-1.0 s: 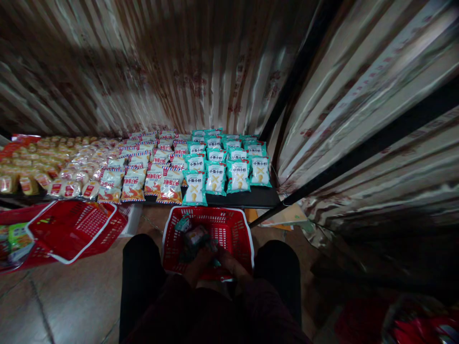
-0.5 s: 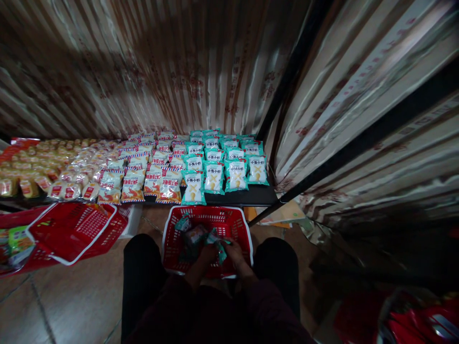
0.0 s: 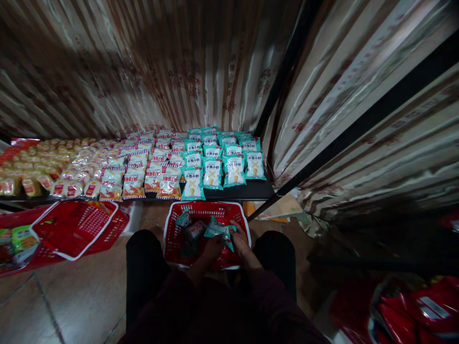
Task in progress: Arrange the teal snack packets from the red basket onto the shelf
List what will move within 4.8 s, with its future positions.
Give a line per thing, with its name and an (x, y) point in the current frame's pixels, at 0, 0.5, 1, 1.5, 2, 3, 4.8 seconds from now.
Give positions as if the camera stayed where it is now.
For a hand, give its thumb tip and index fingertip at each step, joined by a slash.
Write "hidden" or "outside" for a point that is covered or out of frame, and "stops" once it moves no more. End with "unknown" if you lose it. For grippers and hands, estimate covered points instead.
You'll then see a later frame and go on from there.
teal snack packet: (221, 233) (229, 232) (225, 228) (228, 234) (228, 240) (221, 230) (220, 222)
left hand: (224, 244)/(227, 239) (218, 243)/(221, 223) (222, 237)/(217, 222) (229, 237)/(227, 231) (227, 240)/(229, 240) (220, 230)/(222, 228) (221, 217)/(223, 221)
right hand: (229, 227)/(228, 222) (230, 222)/(228, 217) (229, 216)/(227, 215) (233, 218)/(230, 216) (230, 214)/(231, 216) (227, 228)/(224, 225) (229, 237)/(224, 220)

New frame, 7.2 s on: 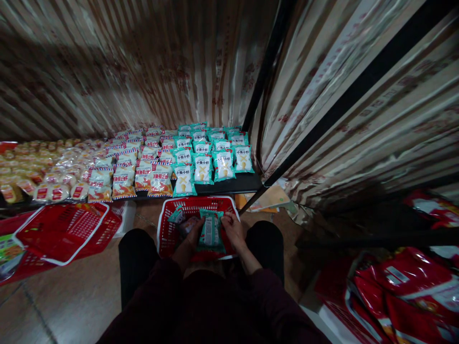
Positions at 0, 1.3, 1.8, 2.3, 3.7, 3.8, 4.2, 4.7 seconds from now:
teal snack packet: (210, 230) (213, 220) (217, 219) (222, 219) (247, 176) (247, 175) (248, 169) (250, 166)
left hand: (206, 217)/(214, 219) (210, 220)/(209, 213) (214, 224)/(214, 221) (219, 231)/(218, 220) (245, 189)/(239, 178) (244, 187)/(239, 177) (242, 182)/(236, 173) (243, 180)/(241, 172)
right hand: (222, 217)/(224, 214) (210, 231)/(211, 223) (220, 225)/(219, 217) (226, 227)/(226, 216) (251, 186)/(255, 176) (252, 184)/(256, 174) (253, 179)/(258, 169) (254, 177)/(262, 166)

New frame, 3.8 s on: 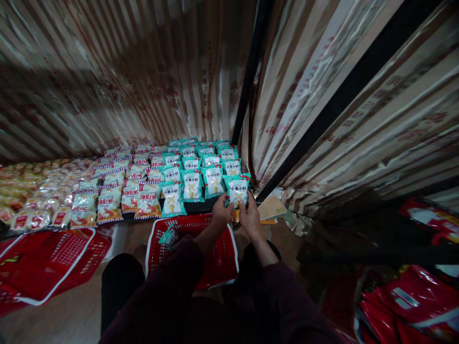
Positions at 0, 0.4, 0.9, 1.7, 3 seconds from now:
teal snack packet: (237, 191) (238, 184) stops
right hand: (242, 201)/(246, 190) (243, 195)/(248, 184) (244, 193)/(252, 181) (243, 193)/(245, 178) (238, 197)/(242, 182)

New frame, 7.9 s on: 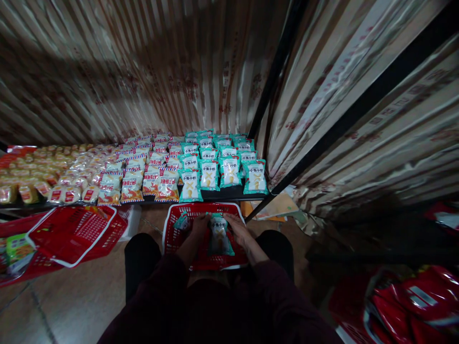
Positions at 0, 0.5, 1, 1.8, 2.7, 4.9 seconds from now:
teal snack packet: (219, 235) (222, 231) (229, 224) (232, 214) (230, 212) (228, 218)
right hand: (222, 215)/(224, 216) (225, 226)/(223, 220) (231, 228)/(231, 217) (236, 221)/(238, 206) (232, 221)/(232, 207) (238, 222)/(232, 215)

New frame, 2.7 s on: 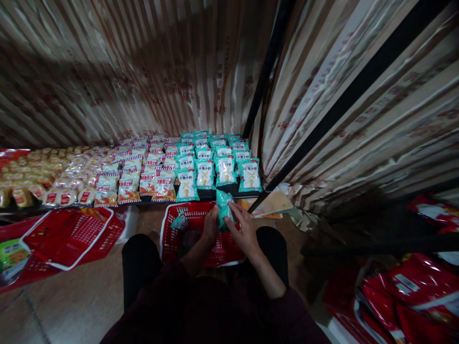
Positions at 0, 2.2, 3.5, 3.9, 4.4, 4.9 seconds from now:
teal snack packet: (225, 209) (224, 216) (226, 223) (226, 224) (230, 222) (231, 209)
left hand: (220, 210)/(221, 210) (216, 212)/(222, 213) (220, 225)/(222, 217) (219, 229)/(222, 218) (222, 231)/(221, 215) (223, 220)/(223, 203)
right hand: (227, 218)/(228, 204) (233, 219)/(228, 213) (224, 228)/(223, 222) (227, 229)/(225, 221) (234, 228)/(231, 218) (235, 215)/(235, 203)

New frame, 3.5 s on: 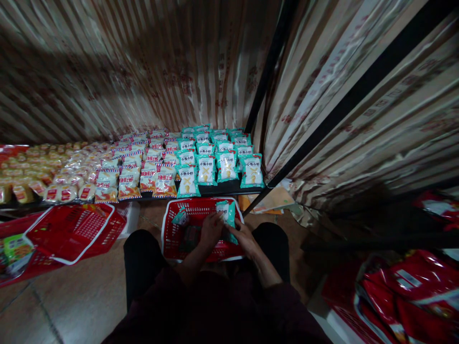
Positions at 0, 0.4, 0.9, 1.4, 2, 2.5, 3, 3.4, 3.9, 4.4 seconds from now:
teal snack packet: (227, 219) (228, 220) (231, 218) (233, 205) (232, 183) (231, 176) (231, 175) stops
left hand: (222, 221)/(223, 213) (220, 225)/(223, 214) (224, 227)/(222, 211) (225, 216)/(224, 200) (225, 195)/(222, 180) (225, 186)/(222, 172) stops
right hand: (226, 224)/(224, 218) (229, 226)/(227, 217) (236, 224)/(233, 214) (237, 211)/(237, 200) (237, 191)/(240, 183) (236, 183)/(241, 173) (232, 185)/(238, 172) stops

